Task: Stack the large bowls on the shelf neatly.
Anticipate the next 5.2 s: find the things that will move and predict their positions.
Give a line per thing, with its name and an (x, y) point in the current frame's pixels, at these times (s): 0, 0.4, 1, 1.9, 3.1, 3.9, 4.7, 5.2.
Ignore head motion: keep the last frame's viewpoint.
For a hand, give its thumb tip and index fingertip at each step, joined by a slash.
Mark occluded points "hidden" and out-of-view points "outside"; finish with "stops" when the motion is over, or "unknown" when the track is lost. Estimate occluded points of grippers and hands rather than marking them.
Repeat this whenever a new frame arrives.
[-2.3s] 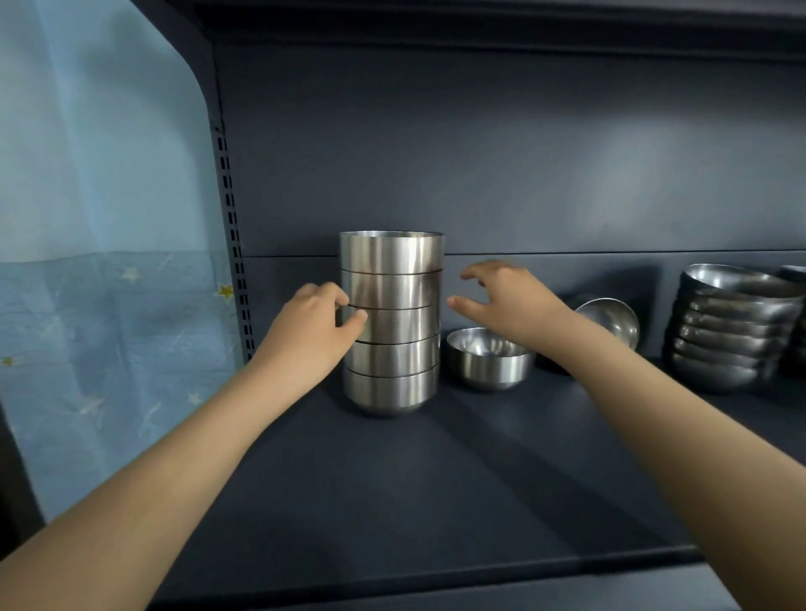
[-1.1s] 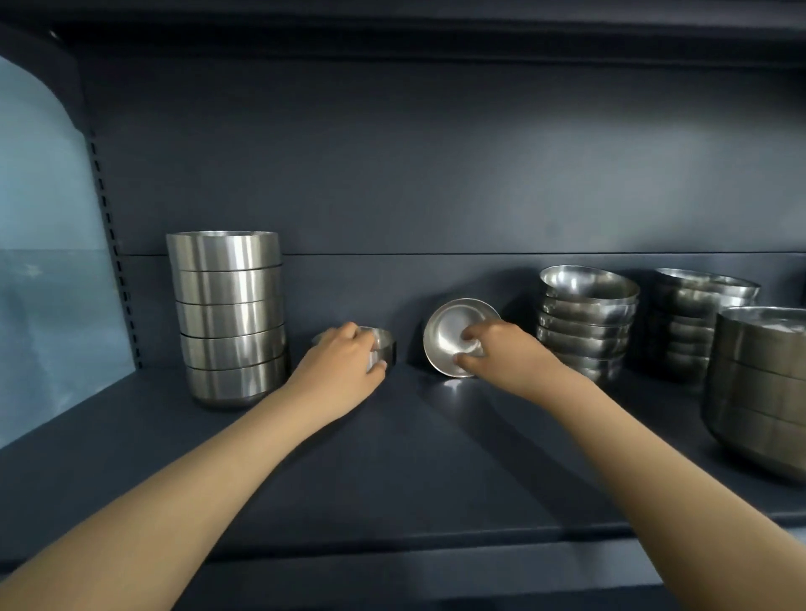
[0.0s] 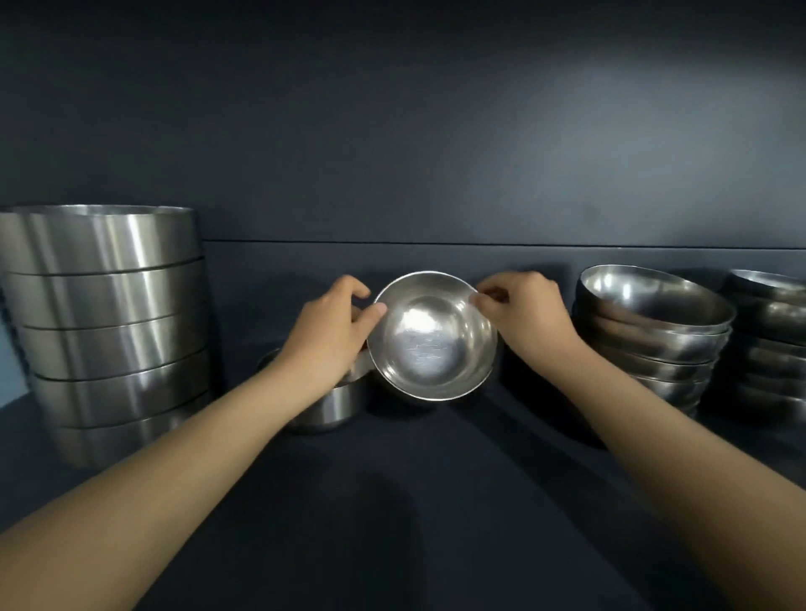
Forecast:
large steel bowl: (327, 398) (327, 398) (327, 398) (330, 409) hidden outside outside outside
large steel bowl: (431, 335) (341, 320) (316, 344) (334, 347) hidden outside outside outside
left hand: (382, 297)/(372, 290) (308, 312)/(284, 285) (293, 343)/(240, 320) (326, 393)/(259, 325) unknown
right hand: (477, 292)/(472, 297) (388, 282)/(395, 297) (352, 296)/(361, 312) (337, 395)/(365, 325) unknown

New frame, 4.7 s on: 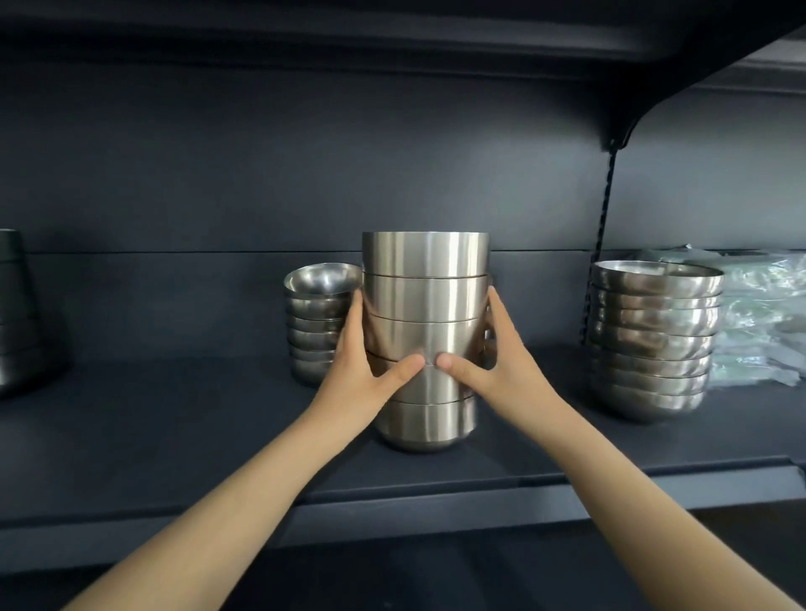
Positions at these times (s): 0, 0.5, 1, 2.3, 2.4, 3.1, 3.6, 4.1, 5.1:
large steel bowl: (426, 299) (425, 300) (431, 294) hidden hidden outside (390, 553) (395, 505) (397, 463)
large steel bowl: (426, 253) (422, 258) (427, 249) hidden hidden outside (365, 575) (382, 515) (386, 476)
stack of three large steel bowls: (426, 382) (427, 384) (434, 383) hidden hidden outside outside outside (374, 567)
left hand: (428, 356)/(363, 280) (446, 386)/(371, 307) (436, 378)/(368, 306) unknown
right hand: (427, 355)/(478, 281) (429, 367)/(493, 300) (436, 364)/(508, 302) unknown

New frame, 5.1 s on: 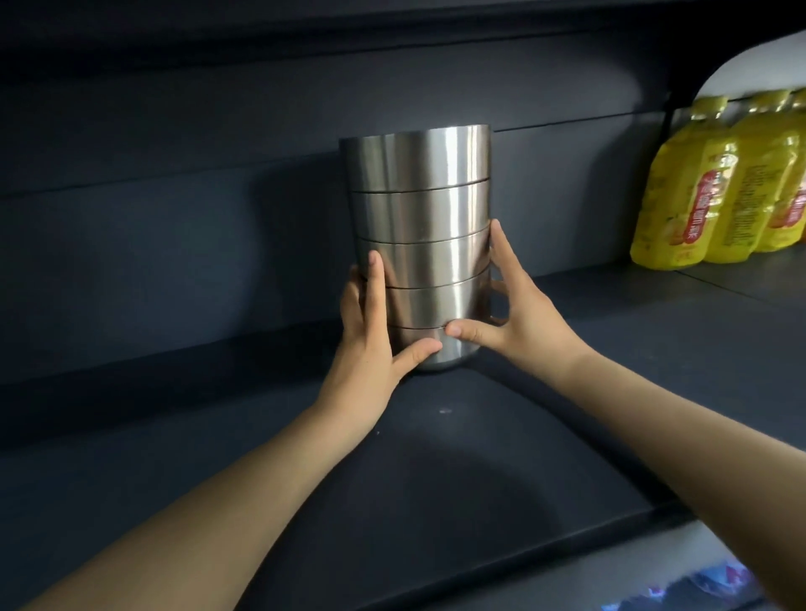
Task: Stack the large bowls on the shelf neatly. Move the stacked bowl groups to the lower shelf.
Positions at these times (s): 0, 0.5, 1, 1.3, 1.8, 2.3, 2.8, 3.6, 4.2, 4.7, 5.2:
large steel bowl: (422, 213) (407, 204) (410, 201) (418, 193) stops
stack of three large steel bowls: (428, 302) (415, 277) (417, 275) (412, 268) stops
left hand: (442, 336)/(369, 246) (423, 303)/(363, 238) (412, 305)/(364, 234) (354, 379)/(341, 320) unknown
right hand: (442, 326)/(494, 213) (424, 295)/(467, 204) (429, 296)/(470, 216) (469, 343)/(491, 281) unknown

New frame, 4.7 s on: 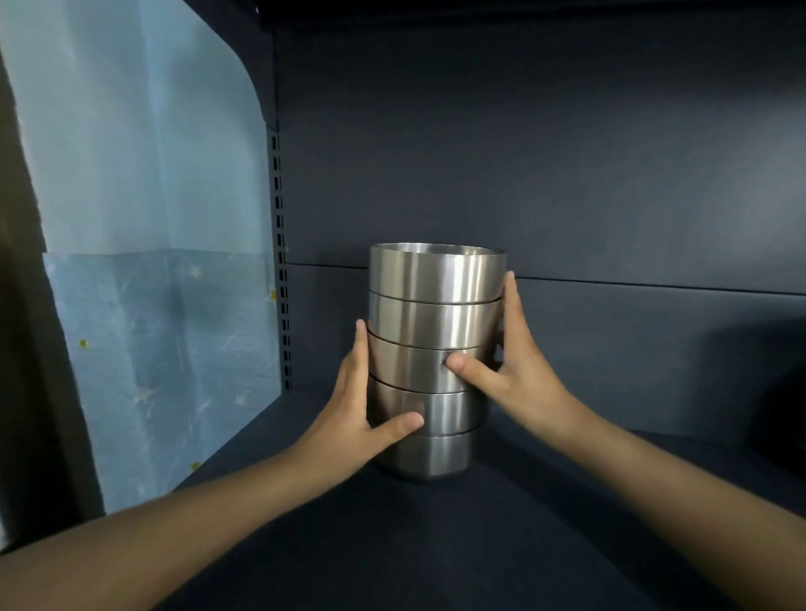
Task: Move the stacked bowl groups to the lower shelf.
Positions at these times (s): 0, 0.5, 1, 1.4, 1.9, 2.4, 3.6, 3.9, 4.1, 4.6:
stack of five large steel bowls: (431, 359) (427, 350) (433, 352) (735, 466) hidden hidden outside outside outside outside
left hand: (430, 416)/(360, 313) (437, 452)/(355, 336) (455, 454)/(363, 324) outside/(543, 407) unknown
right hand: (444, 355)/(507, 263) (434, 331)/(513, 255) (441, 325)/(537, 238) (804, 425)/outside unknown

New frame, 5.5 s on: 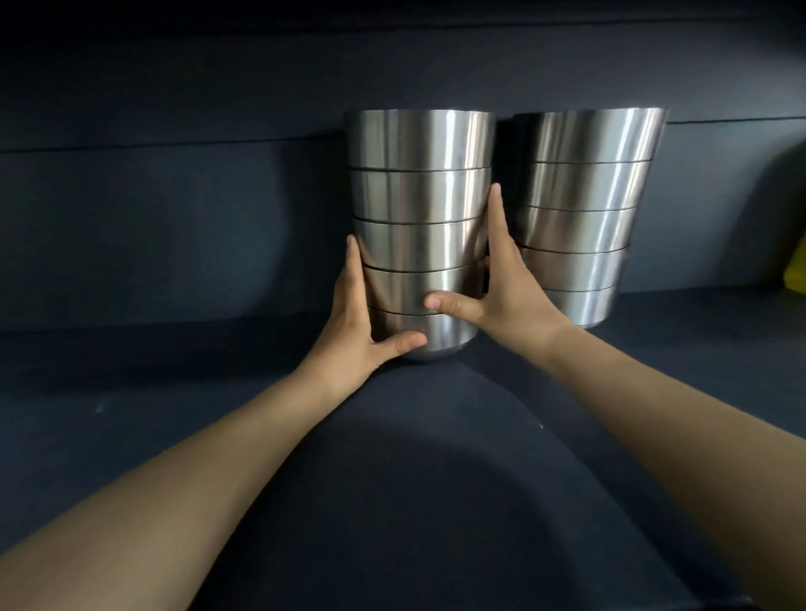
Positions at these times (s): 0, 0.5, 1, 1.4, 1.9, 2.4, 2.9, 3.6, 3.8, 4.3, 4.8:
stack of five large steel bowls: (421, 233) (410, 230) (411, 213) (411, 220) (410, 218) (411, 221) (481, 181) stops
left hand: (423, 335)/(347, 237) (421, 320)/(351, 232) (432, 299)/(342, 203) (373, 133)/(337, 128) (367, 152)/(332, 142) (409, 271)/(350, 219) (365, 283)/(335, 243) unknown
right hand: (421, 297)/(494, 183) (416, 287)/(484, 179) (430, 217)/(507, 144) (416, 135)/(470, 111) (410, 151)/(473, 126) (426, 249)/(484, 191) (445, 281)/(464, 260) unknown

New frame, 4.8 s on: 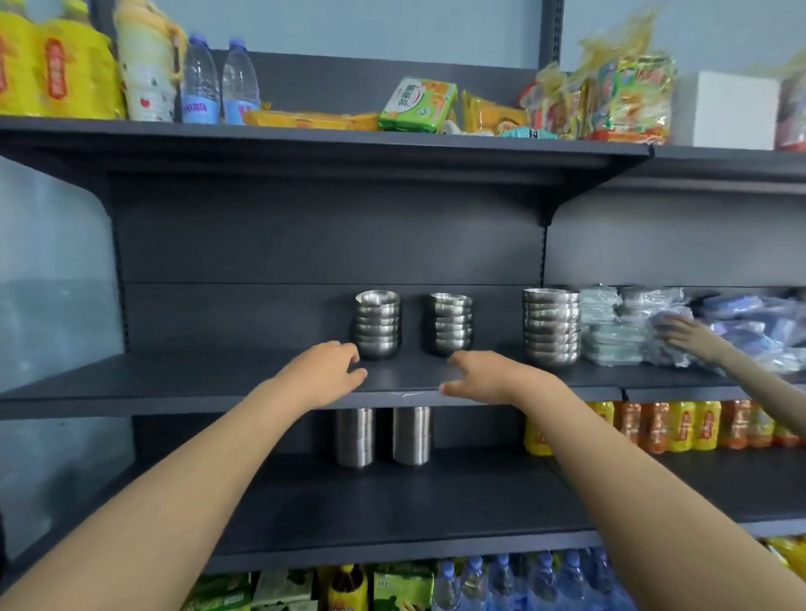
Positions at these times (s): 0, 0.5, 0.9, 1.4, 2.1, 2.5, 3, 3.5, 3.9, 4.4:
stack of small rounded steel bowls: (377, 324) (377, 324) (377, 324) (378, 321) (376, 321) (370, 317) (349, 324) (274, 387) (177, 461) (223, 499)
left hand: (366, 365)/(358, 357) (360, 344)/(352, 338) (362, 334)/(350, 320) (377, 345)/(356, 313) (381, 344)/(351, 310) (373, 340)/(346, 304) (356, 359)/(314, 307) (282, 443)/(221, 365) (169, 541)/(119, 439) (225, 557)/(179, 488)
right hand: (438, 384)/(447, 357) (421, 354)/(429, 336) (394, 332)/(409, 313) (374, 321)/(402, 291) (373, 321)/(403, 292) (363, 316)/(399, 283) (345, 325)/(386, 280) (266, 395)/(325, 318) (152, 482)/(246, 382) (209, 518)/(275, 439)

